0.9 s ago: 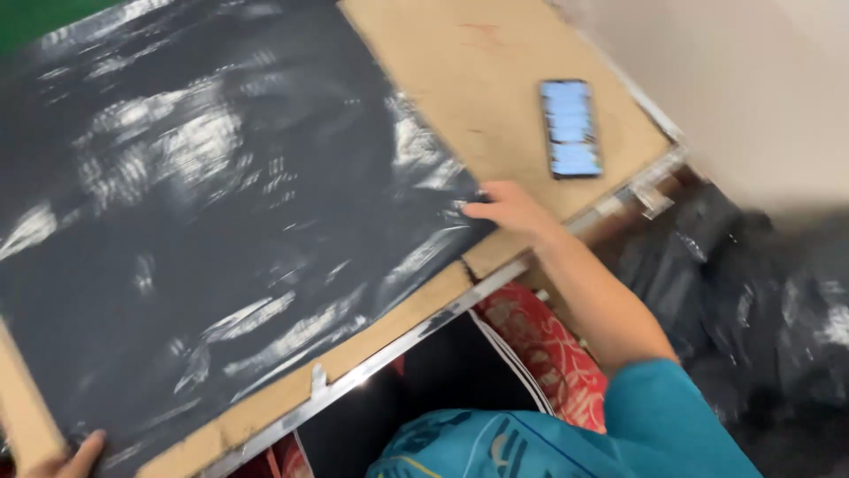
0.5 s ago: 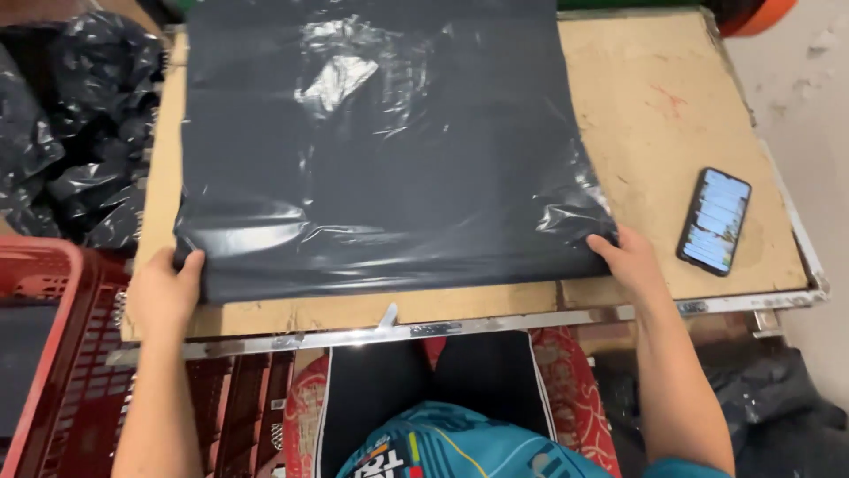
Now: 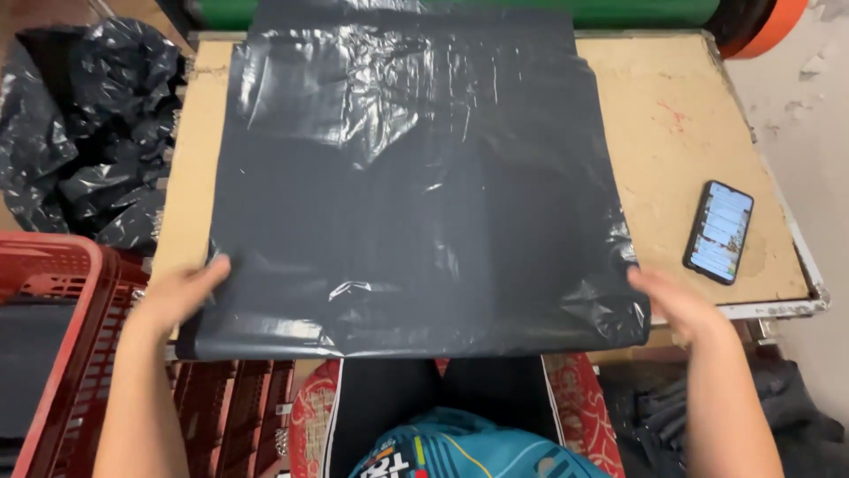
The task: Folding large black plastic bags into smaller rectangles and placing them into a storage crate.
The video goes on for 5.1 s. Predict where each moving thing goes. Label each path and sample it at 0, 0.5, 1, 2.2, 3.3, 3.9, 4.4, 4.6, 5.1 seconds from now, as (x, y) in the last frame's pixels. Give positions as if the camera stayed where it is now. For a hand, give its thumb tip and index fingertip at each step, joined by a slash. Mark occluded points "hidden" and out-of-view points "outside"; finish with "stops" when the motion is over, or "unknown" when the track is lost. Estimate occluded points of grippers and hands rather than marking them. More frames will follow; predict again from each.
large black plastic bag: (414, 186) (423, 181) (405, 176) (399, 154) (416, 209) (416, 214) (412, 159) (404, 198) (413, 213)
left hand: (229, 255)/(223, 277) (223, 149)/(219, 154) (407, 136)/(408, 111) (407, 114)/(396, 83) (207, 110)/(212, 89) (297, 97)/(293, 75) (209, 64)/(199, 50) (210, 193)/(203, 194) (261, 302)/(253, 262)
right hand: (629, 267)/(633, 263) (594, 154)/(604, 153) (461, 149)/(462, 121) (559, 9)/(564, 22) (622, 124)/(590, 121) (509, 106)/(513, 87) unknown

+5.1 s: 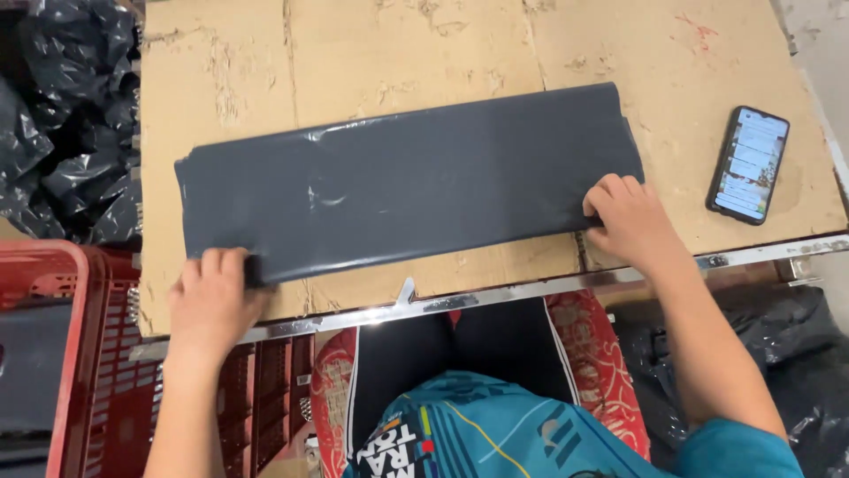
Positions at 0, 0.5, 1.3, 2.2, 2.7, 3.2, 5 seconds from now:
large black plastic bag: (409, 183) (411, 190) (430, 266) (503, 187) (60, 205) outside hidden
left hand: (261, 294)/(246, 254) (384, 202)/(351, 153) (385, 238)/(397, 251) (468, 145)/(440, 128) outside outside (262, 158)/(254, 148)
right hand: (582, 227)/(591, 209) (456, 154)/(470, 109) (420, 325)/(417, 321) (546, 278)/(558, 266) (508, 234)/(513, 225) (501, 208)/(504, 192) (795, 172)/(784, 153)

